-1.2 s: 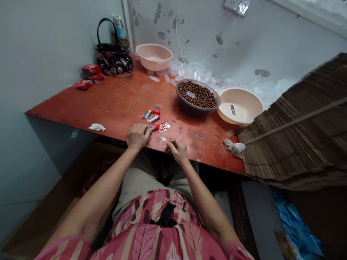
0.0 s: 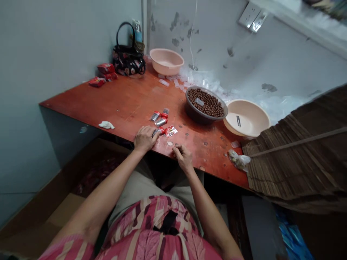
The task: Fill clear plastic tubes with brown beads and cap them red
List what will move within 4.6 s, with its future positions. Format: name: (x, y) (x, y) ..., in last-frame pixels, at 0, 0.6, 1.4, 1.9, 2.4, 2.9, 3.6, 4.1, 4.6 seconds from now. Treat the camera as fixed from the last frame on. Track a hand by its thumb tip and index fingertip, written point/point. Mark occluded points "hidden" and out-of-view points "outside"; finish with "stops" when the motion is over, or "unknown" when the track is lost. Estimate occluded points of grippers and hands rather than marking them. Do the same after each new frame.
red-capped tube of beads: (159, 132) (159, 132) (160, 133) (161, 134) (162, 135) (168, 145) (174, 148) (173, 149) hidden
red printed packet: (171, 131) (171, 131) (172, 133) (162, 148) (147, 141) (163, 135) (172, 134) (172, 137) (166, 138)
left hand: (161, 133)/(157, 134) (165, 138)/(160, 136) (173, 136)/(173, 128) (161, 145)/(157, 153) (147, 136)/(147, 139) (163, 131)/(163, 134) (176, 138)/(176, 143) (179, 141)/(179, 148) (171, 143)/(172, 147)
right hand: (175, 149)/(174, 151) (175, 149)/(173, 152) (178, 130)/(179, 128) (167, 134)/(167, 135) (161, 139)/(163, 140) (169, 148)/(171, 149) (176, 148)/(176, 149) (177, 146)/(178, 148) (172, 144)/(174, 146)

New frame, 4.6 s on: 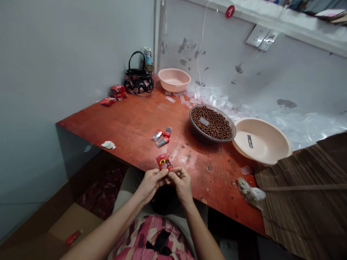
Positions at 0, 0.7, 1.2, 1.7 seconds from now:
stack of red packets: (108, 101) (108, 101) (105, 100) (125, 111)
left hand: (168, 171)/(169, 175) (107, 139)/(105, 134) (108, 102)/(103, 101) (127, 112)/(124, 112)

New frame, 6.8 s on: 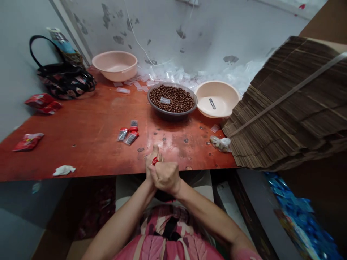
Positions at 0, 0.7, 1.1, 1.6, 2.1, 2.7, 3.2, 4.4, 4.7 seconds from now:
small bunch of red packets: (156, 160) (160, 153) (160, 151) (159, 147) (157, 153) (155, 154) (154, 152) (150, 163) (158, 150)
left hand: (158, 145)/(156, 159) (151, 160)/(153, 156) (159, 158)/(156, 147) (157, 150)/(156, 146) (147, 146)/(153, 148) (145, 146)/(149, 153) (142, 147)/(151, 147) (140, 145)/(145, 155) (137, 151)/(148, 155)
right hand: (155, 163)/(160, 167) (155, 146)/(162, 144) (156, 143)/(162, 142) (164, 128)/(164, 139) (156, 138)/(166, 144) (159, 137)/(164, 149) (157, 144)/(159, 148) (145, 159)/(149, 162) (157, 144)/(163, 148)

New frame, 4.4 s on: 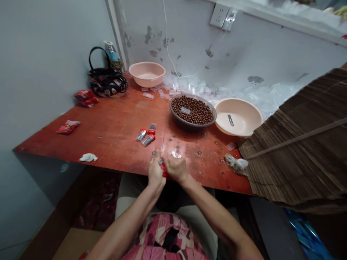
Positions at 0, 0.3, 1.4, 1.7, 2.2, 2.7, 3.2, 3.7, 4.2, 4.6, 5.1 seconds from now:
small bunch of red packets: (164, 168) (173, 157) (169, 157) (169, 157) (169, 157) (169, 157) (169, 157) (170, 155) (170, 153) stops
red printed packet: hidden hidden hidden hidden hidden hidden hidden hidden (155, 162) (141, 164) (140, 156)
red-capped tube of beads: (148, 139) (148, 139) (148, 139) (148, 139) (148, 139) (148, 139) (148, 139) (148, 139) (148, 139) (151, 140) (152, 161)
left hand: (159, 149)/(160, 160) (155, 154)/(163, 160) (163, 170)/(162, 165) (148, 151)/(148, 144) (144, 138)/(142, 136) unknown
right hand: (160, 163)/(162, 167) (174, 151)/(178, 156) (170, 153)/(171, 145) (179, 153)/(177, 149) (182, 156)/(181, 153) (181, 156)/(180, 154) (182, 157)/(180, 154) (179, 157)/(179, 153) (160, 155)/(161, 151) (149, 141)/(156, 142) (159, 162)/(160, 158)

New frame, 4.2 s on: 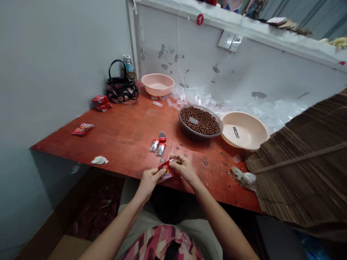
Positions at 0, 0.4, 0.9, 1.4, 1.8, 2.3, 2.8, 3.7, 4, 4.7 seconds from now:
red printed packet: (165, 169) (151, 170) (150, 162) (160, 161) (161, 160) (164, 159) (165, 159) (169, 158) stops
red-capped tube of beads: (161, 149) (161, 147) (164, 168) (175, 167) (176, 167) (176, 167) (177, 170) (180, 169) (180, 174) (183, 171)
left hand: (167, 169)/(168, 170) (153, 170)/(153, 173) (151, 162)/(151, 163) (161, 161)/(162, 162) (162, 160)/(163, 162) (167, 160)/(168, 161) (172, 164)/(172, 164) (177, 165)/(177, 165) (176, 167)/(178, 170) (178, 167)/(176, 170)
right hand: (170, 162)/(170, 158) (158, 147)/(165, 149) (170, 170)/(170, 165) (177, 172)/(178, 165) (178, 173)/(179, 165) (177, 173)/(179, 166) (177, 172)/(180, 166) (178, 174)/(180, 168) stops

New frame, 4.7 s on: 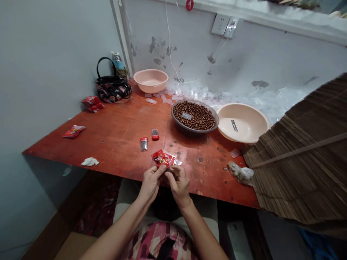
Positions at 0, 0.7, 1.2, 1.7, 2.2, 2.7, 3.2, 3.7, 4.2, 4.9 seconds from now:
red printed packet: (160, 159) (156, 161) (157, 160) (161, 161) (163, 164) (160, 165) (160, 165) (162, 163) (161, 171) (102, 203)
red-capped tube of beads: (170, 171) (168, 175) (165, 174) (167, 176) (167, 177) (166, 180) (165, 179) (164, 178) (165, 179) hidden
left hand: (166, 167)/(166, 170) (162, 166)/(164, 168) (162, 168)/(163, 171) (164, 169)/(167, 171) (165, 170)/(169, 173) (165, 170)/(169, 170) (167, 170)/(169, 168) (161, 170)/(166, 175) (164, 173)/(168, 177) (115, 194)/(121, 188)
right hand: (169, 173)/(172, 168) (166, 179)/(169, 172) (168, 181)/(168, 177) (171, 177)/(171, 178) (171, 178)/(170, 179) (169, 181)/(169, 182) (169, 183)/(169, 182) (170, 179)/(170, 179) (169, 180)/(171, 180) (173, 176)/(172, 178)

